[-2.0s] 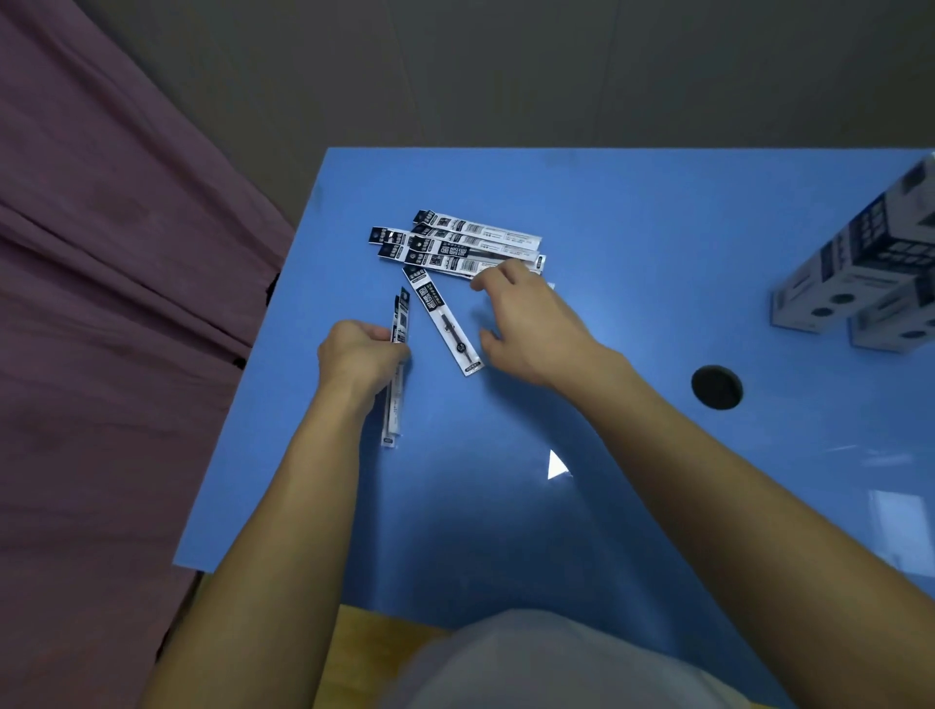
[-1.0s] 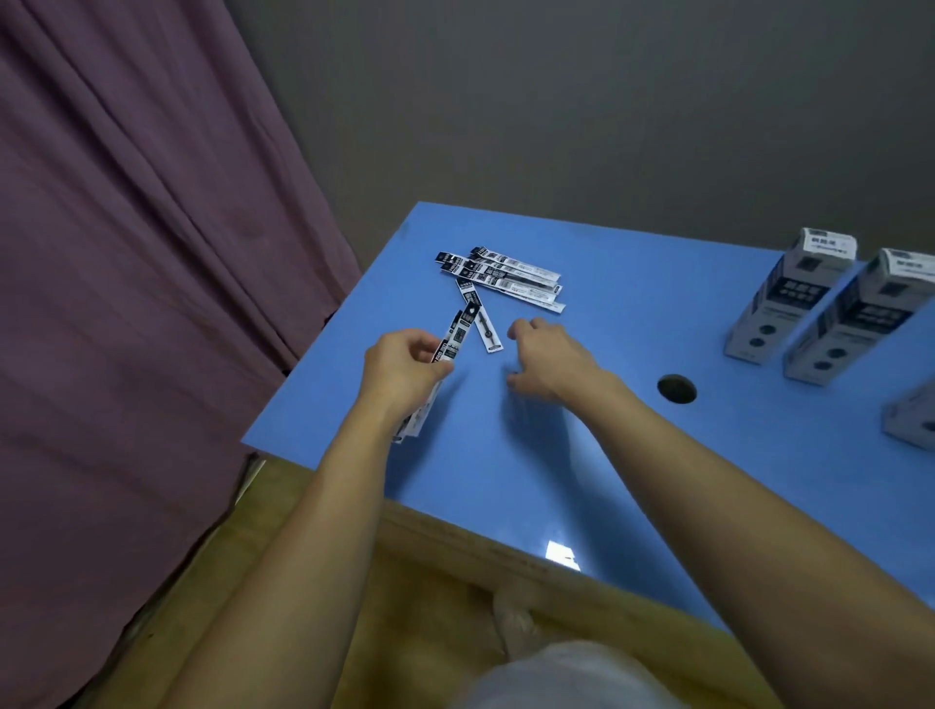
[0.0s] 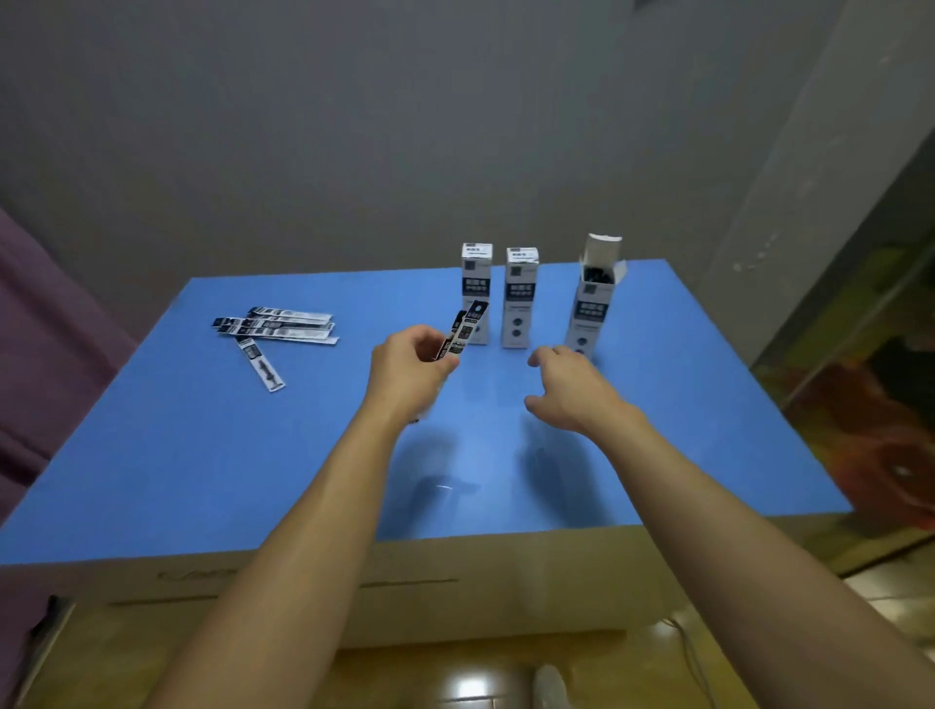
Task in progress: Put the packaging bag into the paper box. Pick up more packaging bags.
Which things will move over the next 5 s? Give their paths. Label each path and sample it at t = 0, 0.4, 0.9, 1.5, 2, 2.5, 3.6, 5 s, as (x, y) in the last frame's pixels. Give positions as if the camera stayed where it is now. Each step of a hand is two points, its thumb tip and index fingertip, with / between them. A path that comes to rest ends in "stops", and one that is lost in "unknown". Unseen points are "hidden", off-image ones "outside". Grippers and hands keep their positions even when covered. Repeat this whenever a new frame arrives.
bunch of black-and-white pen refill bags: (450, 348) (536, 303) (551, 259) (579, 219) (606, 214) (590, 265) hidden hidden
open-topped white and black paper box: (590, 307) (590, 307) (592, 310) (605, 295) (595, 292) (594, 281) (613, 293) (584, 327)
left hand: (451, 357)/(453, 350) (541, 306)/(533, 297) (552, 272)/(551, 260) (581, 234)/(580, 215) (605, 229)/(610, 209) (591, 275)/(596, 260) (495, 318)/(499, 293) (162, 464)/(144, 460)
right hand: (532, 397)/(535, 359) (617, 340)/(629, 325) (586, 324)/(603, 294) (591, 321)/(602, 285) (585, 320)/(591, 286) (578, 313)/(584, 277) (600, 325)/(613, 308) (333, 408)/(333, 378)

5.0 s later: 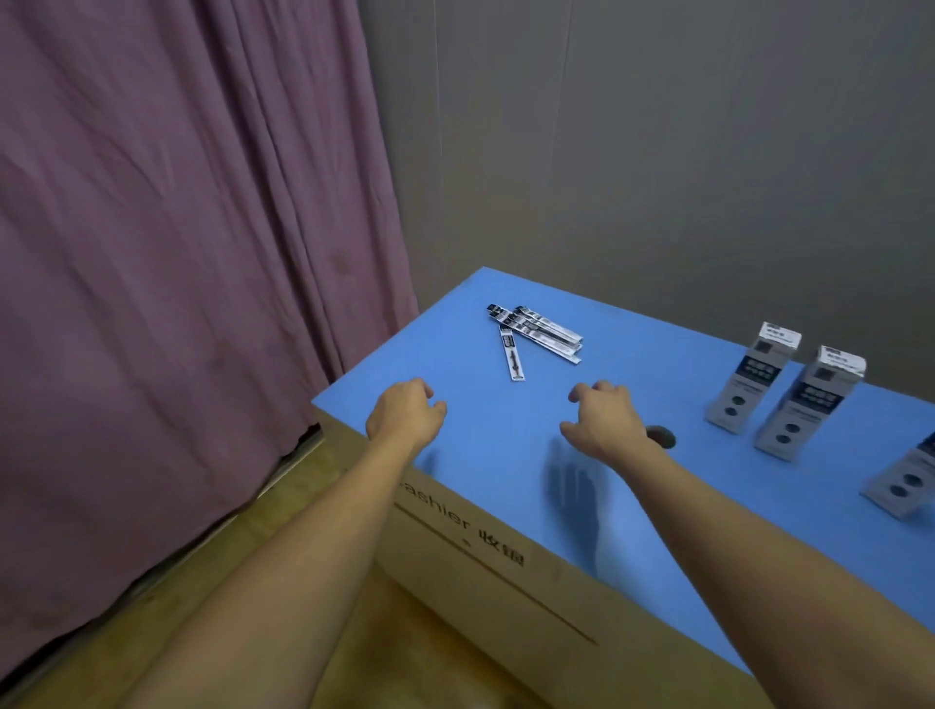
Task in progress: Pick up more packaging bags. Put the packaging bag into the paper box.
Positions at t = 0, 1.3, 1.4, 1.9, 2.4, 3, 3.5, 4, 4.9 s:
bunch of black-and-white pen refill bags: (511, 354) (514, 367) (514, 372) (494, 375) (473, 374) (452, 354) (468, 341) (547, 330) (891, 421)
left hand: (438, 398)/(426, 388) (526, 307)/(508, 338) (527, 309)/(506, 335) (505, 340)/(489, 338) (476, 371)/(466, 356) (454, 357)/(449, 347) (472, 346)/(466, 338) (536, 346)/(530, 337) (905, 440)/(896, 421)
right hand: (567, 419)/(575, 394) (573, 315)/(574, 307) (572, 313)/(573, 305) (561, 308)/(559, 303) (546, 314)/(547, 311) (538, 338)/(544, 334) (540, 350)/(551, 340) (618, 393)/(640, 375) outside

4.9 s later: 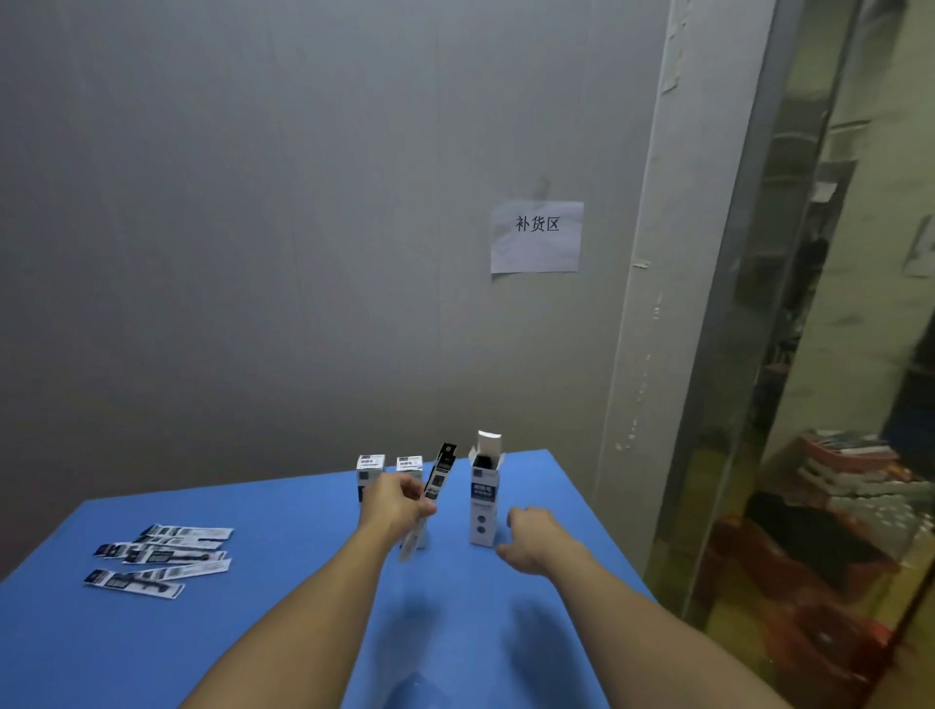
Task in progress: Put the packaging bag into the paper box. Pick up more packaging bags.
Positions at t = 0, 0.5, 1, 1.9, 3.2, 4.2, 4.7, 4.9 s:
open-topped white and black paper box: (484, 498) (484, 498) (487, 493) (502, 440) (532, 380) (642, 390) stops
bunch of black-and-white pen refill bags: (430, 498) (458, 488) (465, 459) (480, 381) (459, 384) hidden hidden hidden
left hand: (434, 510)/(425, 500) (464, 495)/(456, 489) (471, 466)/(465, 461) (485, 392)/(485, 382) (462, 380)/(463, 375) (393, 454)/(393, 447) (355, 463)/(341, 456) (321, 485)/(299, 477)
right hand: (503, 541)/(512, 522) (507, 545)/(520, 519) (475, 499)/(499, 469) (484, 463)/(476, 440) (459, 422)/(452, 394) (504, 497)/(510, 488) (426, 469)/(419, 453) (382, 473)/(372, 445)

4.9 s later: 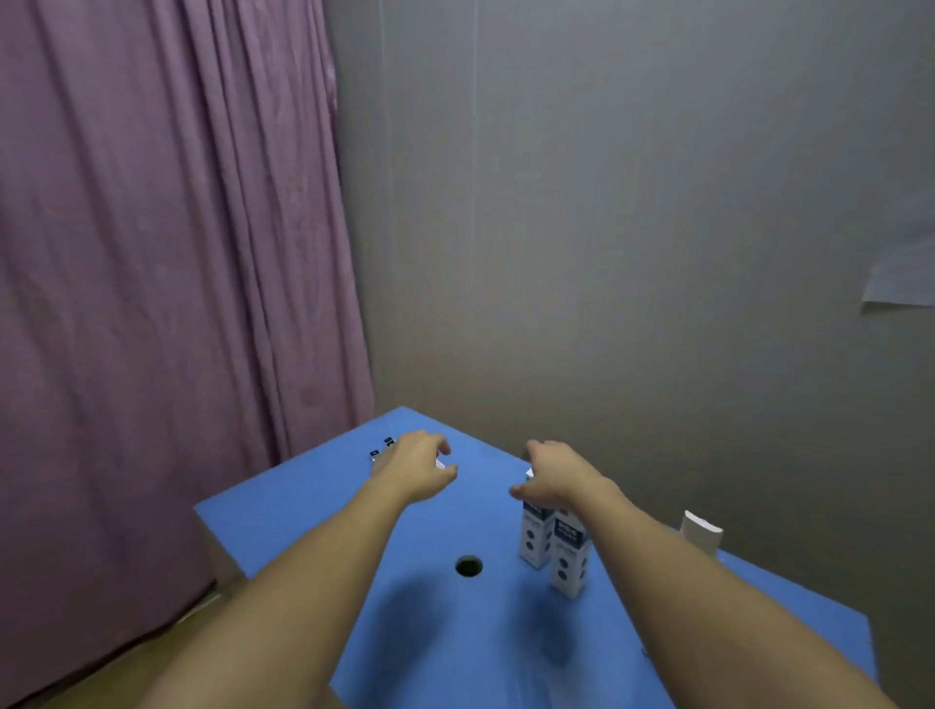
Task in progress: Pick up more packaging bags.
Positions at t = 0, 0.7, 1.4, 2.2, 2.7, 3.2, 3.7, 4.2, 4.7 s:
pair of black-and-white pen refill bags: (387, 473) (387, 473) (387, 473) (388, 478) (392, 492) (385, 496) (377, 481) (365, 476) (367, 445)
left hand: (453, 465)/(448, 450) (303, 489)/(298, 469) (288, 468)/(289, 456) (370, 456)/(365, 459) (395, 467)/(381, 476) (397, 458)/(383, 457) (388, 462)/(379, 466) (365, 466)/(369, 459) (366, 436)/(368, 430)
right hand: (512, 487)/(527, 455) (393, 492)/(400, 470) (380, 472)/(391, 459) (419, 441)/(428, 428) (449, 455)/(457, 442) (436, 452)/(441, 438) (431, 454)/(434, 444) (423, 458)/(430, 453) (417, 467)/(430, 460)

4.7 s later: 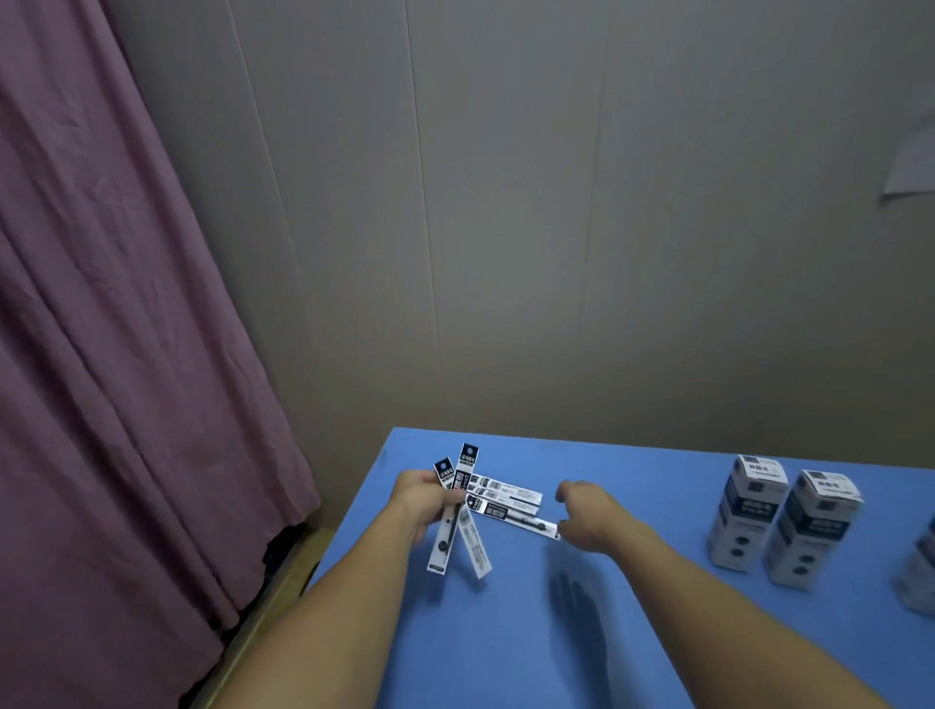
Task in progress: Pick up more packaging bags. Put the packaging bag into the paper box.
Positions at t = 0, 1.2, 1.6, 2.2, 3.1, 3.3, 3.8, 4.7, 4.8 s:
open-topped white and black paper box: (922, 570) (922, 570) (922, 570) (922, 570) outside outside outside outside outside
pair of black-and-white pen refill bags: (457, 513) (833, 609) outside (913, 566) outside outside outside outside outside
left hand: (461, 504)/(460, 493) (860, 609)/(876, 600) outside (928, 551)/outside outside outside outside outside outside
right hand: (566, 519)/(562, 498) outside outside outside outside outside outside outside outside

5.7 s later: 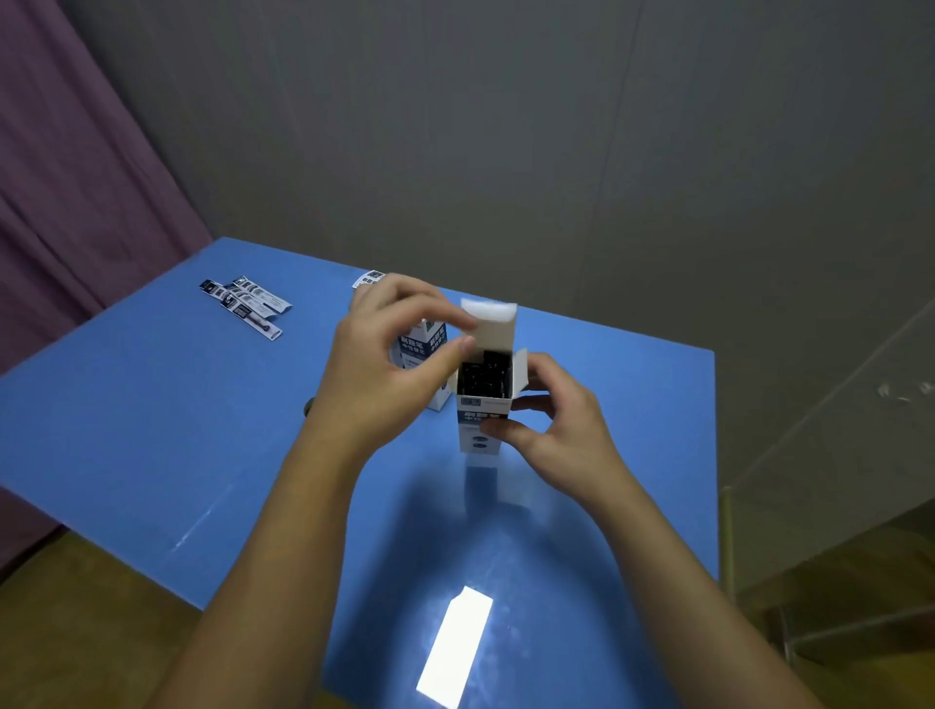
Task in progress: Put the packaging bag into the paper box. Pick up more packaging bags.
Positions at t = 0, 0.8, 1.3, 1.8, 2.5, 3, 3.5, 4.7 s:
single black-and-white pen refill bag: (253, 317) (253, 317) (253, 317) (253, 317) (253, 317) (253, 317) (254, 318) (226, 312)
left hand: (467, 340)/(469, 325) (356, 385)/(366, 359) (59, 463)/(71, 448) outside (97, 338)/(105, 341) (188, 309)/(187, 311) (220, 307)/(193, 305) (204, 304)/(238, 284)
right hand: (488, 421)/(494, 369) (521, 464)/(541, 448) (263, 438)/(281, 417) (163, 407)/(186, 386) (217, 314)/(234, 301) (244, 312)/(257, 305) (262, 308)/(275, 294) (255, 306)/(263, 297)

